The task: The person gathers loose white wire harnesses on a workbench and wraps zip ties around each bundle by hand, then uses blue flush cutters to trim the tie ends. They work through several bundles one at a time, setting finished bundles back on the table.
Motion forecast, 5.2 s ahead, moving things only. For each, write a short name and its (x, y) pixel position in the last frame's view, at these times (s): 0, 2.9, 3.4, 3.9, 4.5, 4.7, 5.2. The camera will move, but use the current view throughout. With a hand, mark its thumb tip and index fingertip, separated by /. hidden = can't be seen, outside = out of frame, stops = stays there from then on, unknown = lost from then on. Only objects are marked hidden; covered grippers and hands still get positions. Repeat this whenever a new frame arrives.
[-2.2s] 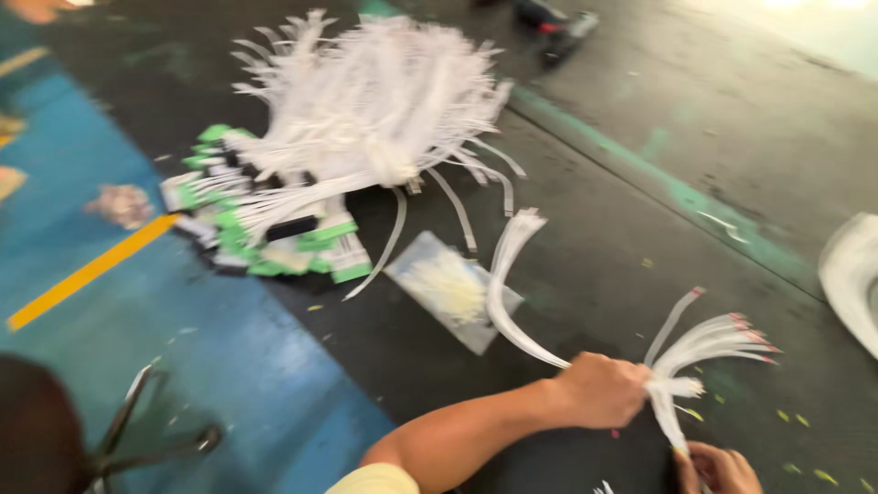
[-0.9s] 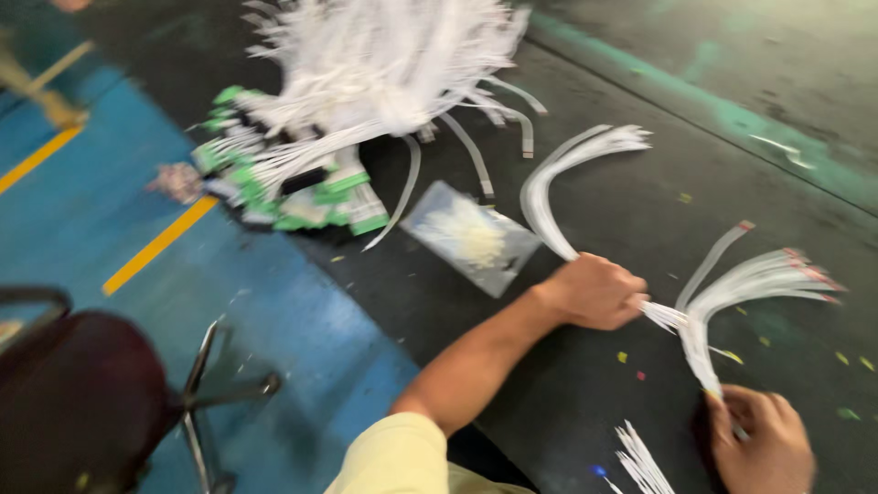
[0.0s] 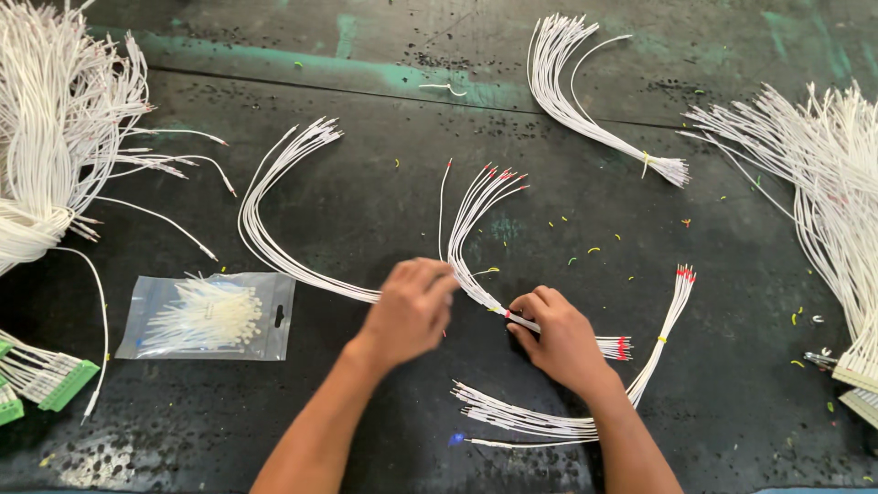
white wire bundle with red ferrules: (473, 288) hidden (465, 314) (462, 325) (471, 326) stops
blue flush cutters: hidden outside (758, 405) (758, 403) (547, 328) stops
small red tie: (509, 314) hidden (448, 315) (508, 321) (516, 300) stops
right hand: (513, 327)/(517, 312) outside (750, 447)/(780, 438) (748, 419)/(766, 407) (538, 341)/(564, 304) (534, 334)/(558, 292) (557, 337)/(557, 304)

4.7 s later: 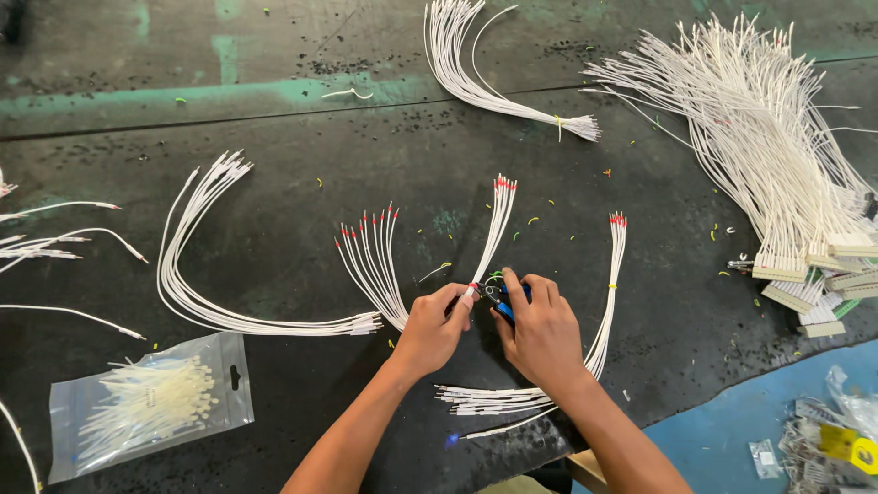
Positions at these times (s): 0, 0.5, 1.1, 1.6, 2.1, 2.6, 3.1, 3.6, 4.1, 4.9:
white wire bundle with red ferrules: (436, 324) (436, 330) (438, 332) (436, 335) (434, 334) (432, 337) (435, 340) (435, 340) (430, 343) (450, 339)
blue flush cutters: (505, 301) (506, 302) (510, 301) (507, 307) (574, 293) (519, 327) (509, 318) (530, 313) (594, 305) (646, 311)
small red tie: (473, 285) (473, 289) hidden hidden hidden hidden (481, 302) (507, 300) (505, 315) (505, 315)
left hand: (469, 297)/(476, 297) (474, 303)/(477, 298) (476, 306)/(476, 288) (476, 308)/(474, 293) (478, 311)/(477, 295) (475, 315)/(477, 303) (475, 315)/(475, 304) (475, 316)/(474, 288) (477, 317)/(471, 304) (490, 341)/(487, 333)
right hand: (497, 314)/(508, 269) (518, 309)/(510, 279) (513, 316)/(516, 271) (522, 316)/(512, 280) (568, 302)/(587, 265) (520, 347)/(528, 296) (509, 338)/(514, 288) (525, 327)/(528, 288) (587, 316)/(604, 281) (502, 338)/(498, 316)

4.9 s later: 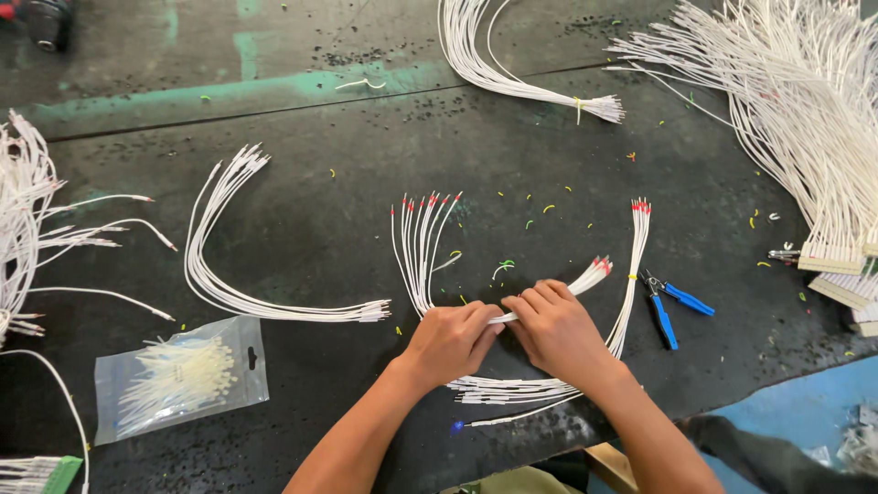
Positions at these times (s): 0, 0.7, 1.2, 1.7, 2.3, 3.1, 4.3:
white wire bundle with red ferrules: (460, 324) (473, 316) (475, 320) (503, 351) (521, 415) (552, 418) (578, 330)
left hand: (500, 327)/(497, 319) (480, 321)/(480, 279) (477, 319)/(478, 302) (521, 359)/(506, 358) (522, 436)/(502, 422) (466, 421)/(469, 380) (455, 407)/(470, 380)
right hand: (512, 324)/(508, 302) (519, 329)/(525, 320) (526, 336)/(531, 327) (571, 375)/(555, 356) (646, 420)/(623, 400) (664, 379)/(651, 362) (688, 263)/(672, 260)

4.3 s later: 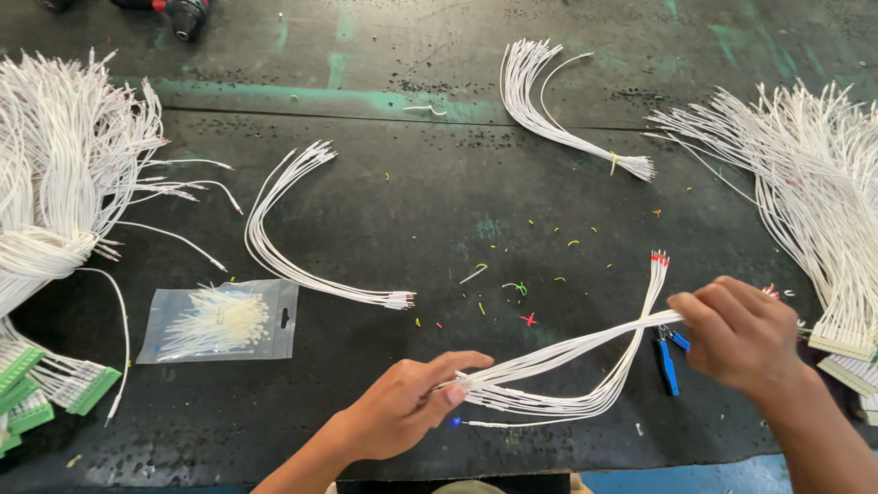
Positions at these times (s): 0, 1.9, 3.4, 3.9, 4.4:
white wire bundle with red ferrules: (583, 344) (566, 311) (581, 305) stops
left hand: (460, 389)/(477, 370) (501, 349)/(489, 346) (525, 299)/(521, 259) unknown

